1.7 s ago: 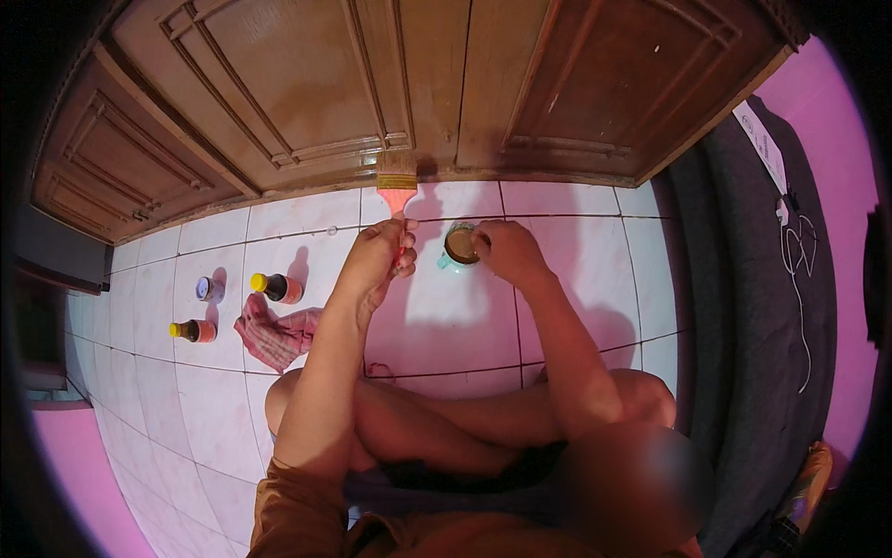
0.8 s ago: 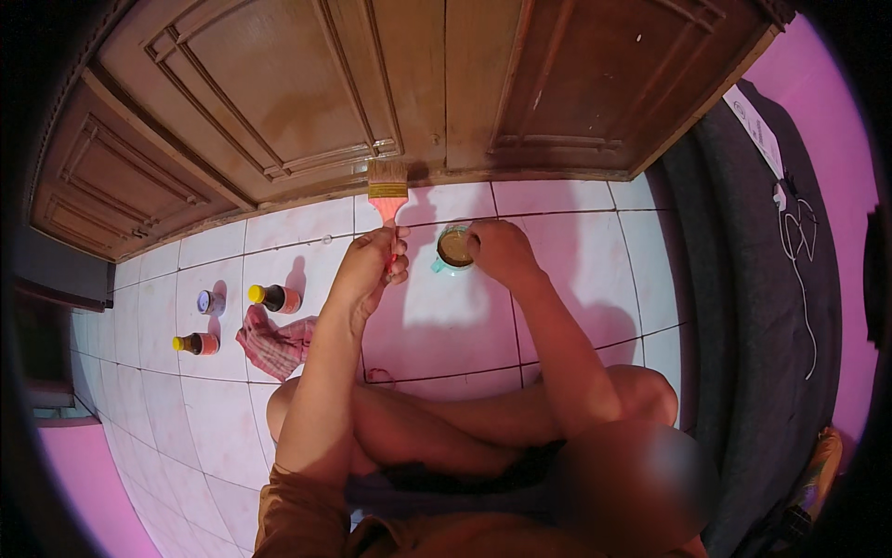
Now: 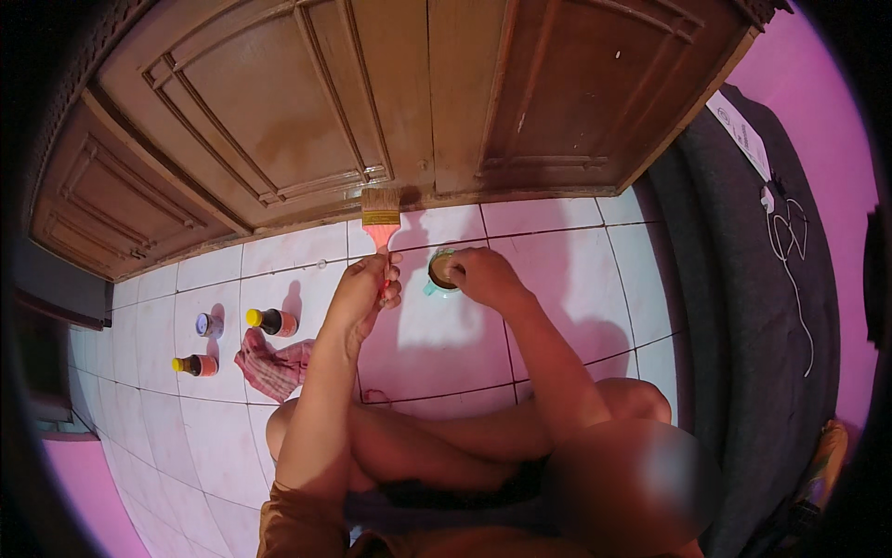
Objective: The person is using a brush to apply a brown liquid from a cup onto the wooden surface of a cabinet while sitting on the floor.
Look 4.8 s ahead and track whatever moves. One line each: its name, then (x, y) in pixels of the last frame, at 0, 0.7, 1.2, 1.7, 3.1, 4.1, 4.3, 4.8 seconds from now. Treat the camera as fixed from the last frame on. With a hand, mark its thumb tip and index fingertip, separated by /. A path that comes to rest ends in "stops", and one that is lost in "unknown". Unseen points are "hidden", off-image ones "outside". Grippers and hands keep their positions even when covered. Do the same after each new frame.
pink-handled paintbrush: (381, 234) (381, 234) (381, 235) (381, 234) (388, 239) (485, 217) (484, 225) (462, 249)
thin stirring stick: (446, 268) (456, 261) (454, 265) (447, 268) (454, 245) (464, 252) stops
left hand: (385, 253)/(399, 260) (385, 252)/(400, 259) (386, 250)/(401, 261) (385, 251)/(399, 260) (392, 254)/(409, 264) (500, 300)/(519, 325) (541, 366)/(521, 384) (535, 390)/(512, 397)
right hand: (453, 271)/(451, 274) (463, 259)/(464, 261) (458, 265)/(461, 266) (450, 267)/(455, 267) (469, 250)/(472, 246) (525, 219)/(517, 220) (513, 211)/(510, 214) (468, 235)/(484, 239)

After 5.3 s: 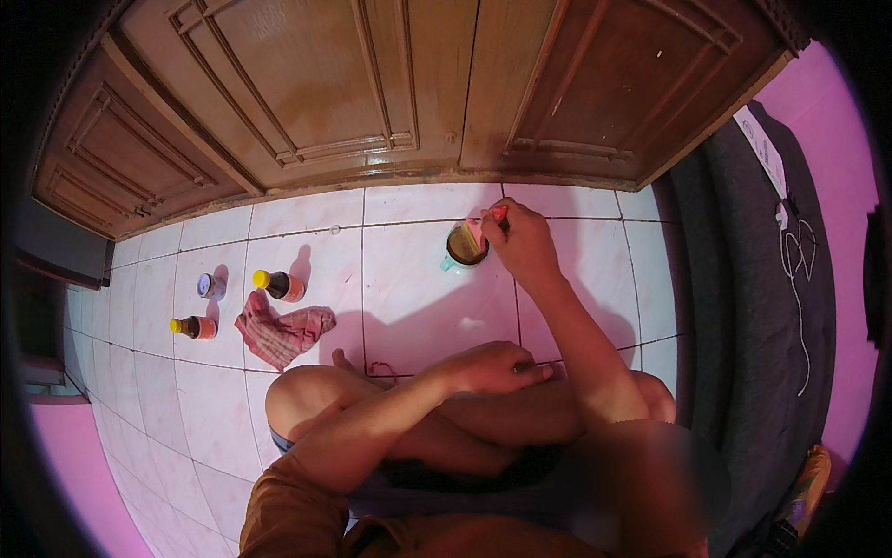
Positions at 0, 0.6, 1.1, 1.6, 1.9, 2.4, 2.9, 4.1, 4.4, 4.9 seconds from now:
pink-handled paintbrush: (481, 226) (481, 227) (488, 224) (526, 225) (595, 166) (672, 83) (616, 151) (672, 61) (608, 151) (621, 99)
left hand: (551, 372)/(524, 380) (549, 373)/(519, 383) (550, 369)/(519, 383) (545, 362)/(514, 373) (536, 351)/(511, 360) (529, 350)/(508, 358) stops
right hand: (488, 216)/(498, 218) (490, 216)/(497, 220) (503, 206)/(510, 214) (559, 217)/(554, 226) (642, 187)/(630, 185) (700, 127)/(689, 108) (639, 173)/(629, 159) (692, 99)/(679, 81) (627, 175)/(620, 162) (638, 133)/(629, 119)

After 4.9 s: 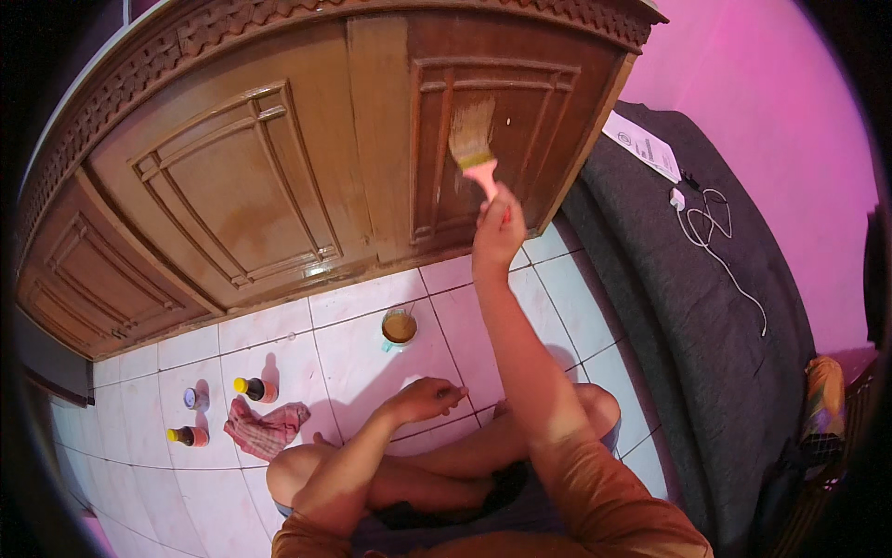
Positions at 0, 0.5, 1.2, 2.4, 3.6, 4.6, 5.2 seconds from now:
pink-handled paintbrush: (482, 173) (480, 166) (482, 138) (489, 228) (400, 312) (428, 299) (455, 295)
left hand: (467, 391)/(455, 403) (469, 391)/(456, 402) (465, 391)/(453, 403) (475, 396)/(456, 407) stops
right hand: (501, 196)/(494, 185) (492, 191)/(494, 176) (503, 159)/(494, 151) (507, 237)/(505, 230) (404, 301)/(407, 299) (446, 277)/(444, 286) (475, 285)/(474, 290)

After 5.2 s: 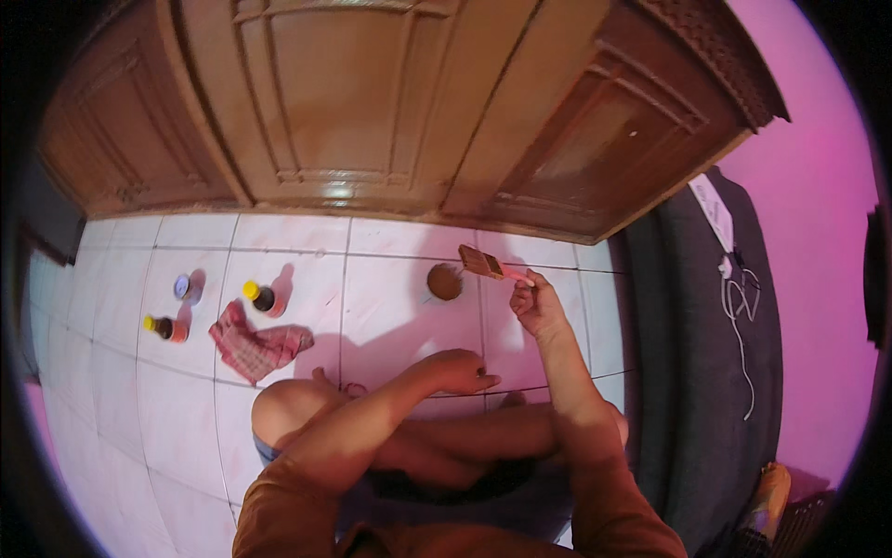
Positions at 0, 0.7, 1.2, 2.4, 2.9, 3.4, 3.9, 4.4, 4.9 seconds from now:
pink-handled paintbrush: (507, 271) (624, 196) (628, 190) (638, 176) (611, 202) (633, 192) (672, 162) (633, 179) (671, 168)
right hand: (530, 269)/(529, 274) (645, 206)/(639, 208) (647, 214)/(639, 211) (657, 183)/(647, 184) (643, 203)/(633, 211) (648, 192)/(645, 201) (671, 181)/(672, 181) (653, 188)/(649, 190) (678, 193)/(675, 180)

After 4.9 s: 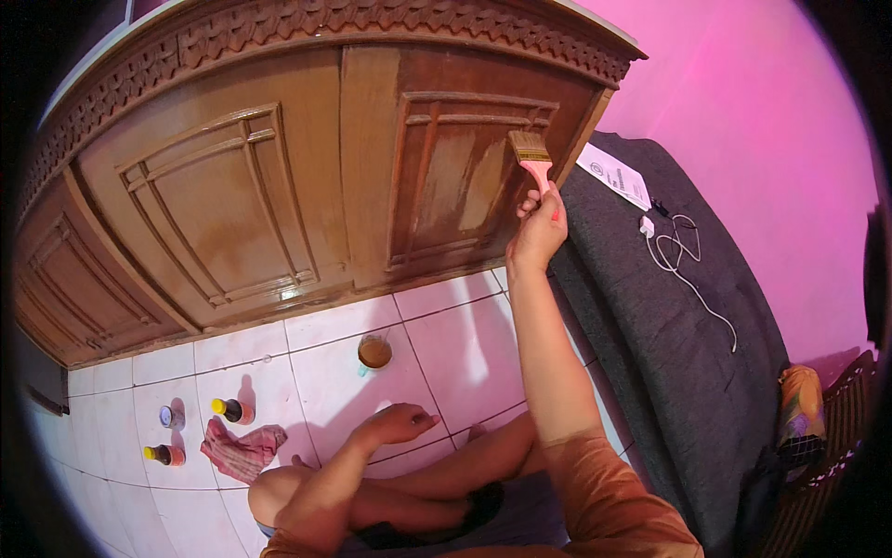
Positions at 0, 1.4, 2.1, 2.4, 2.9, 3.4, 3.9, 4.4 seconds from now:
pink-handled paintbrush: (537, 169) (490, 156) (522, 155) (534, 154) (497, 164) (480, 160) (482, 165) (524, 170)
right hand: (550, 190)/(546, 178) (515, 180)/(509, 166) (537, 184)/(529, 169) (550, 187)/(543, 172) (516, 191)/(510, 176) (504, 190)/(494, 175) (503, 196)/(494, 181) (547, 194)/(540, 181)

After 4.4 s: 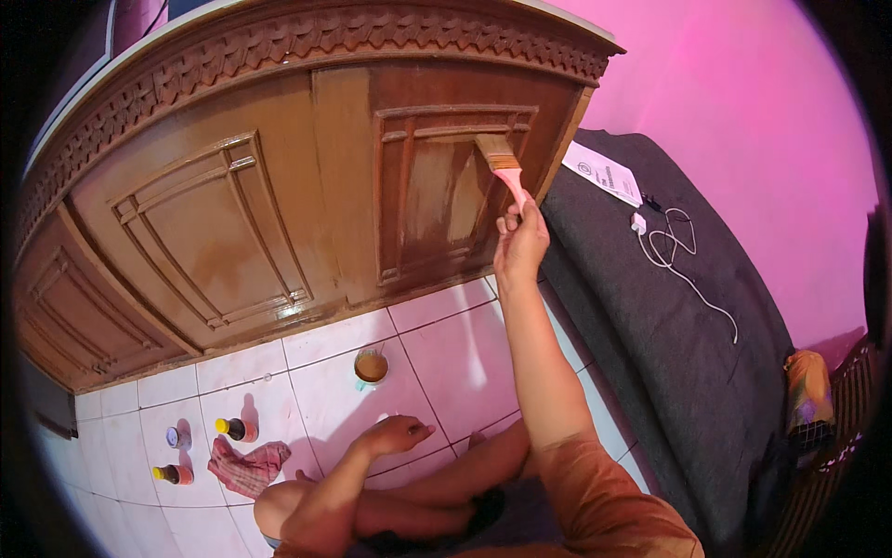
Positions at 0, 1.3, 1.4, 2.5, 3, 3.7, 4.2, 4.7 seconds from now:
pink-handled paintbrush: (509, 177) (522, 140) (526, 126) (508, 113) (502, 139) (479, 127) (501, 175) (495, 180)
right hand: (532, 200)/(525, 187) (553, 137)/(540, 138) (556, 129)/(541, 129) (542, 107)/(527, 124) (534, 122)/(517, 131) (515, 119)/(497, 128) (522, 190)/(512, 179) (519, 198)/(512, 186)

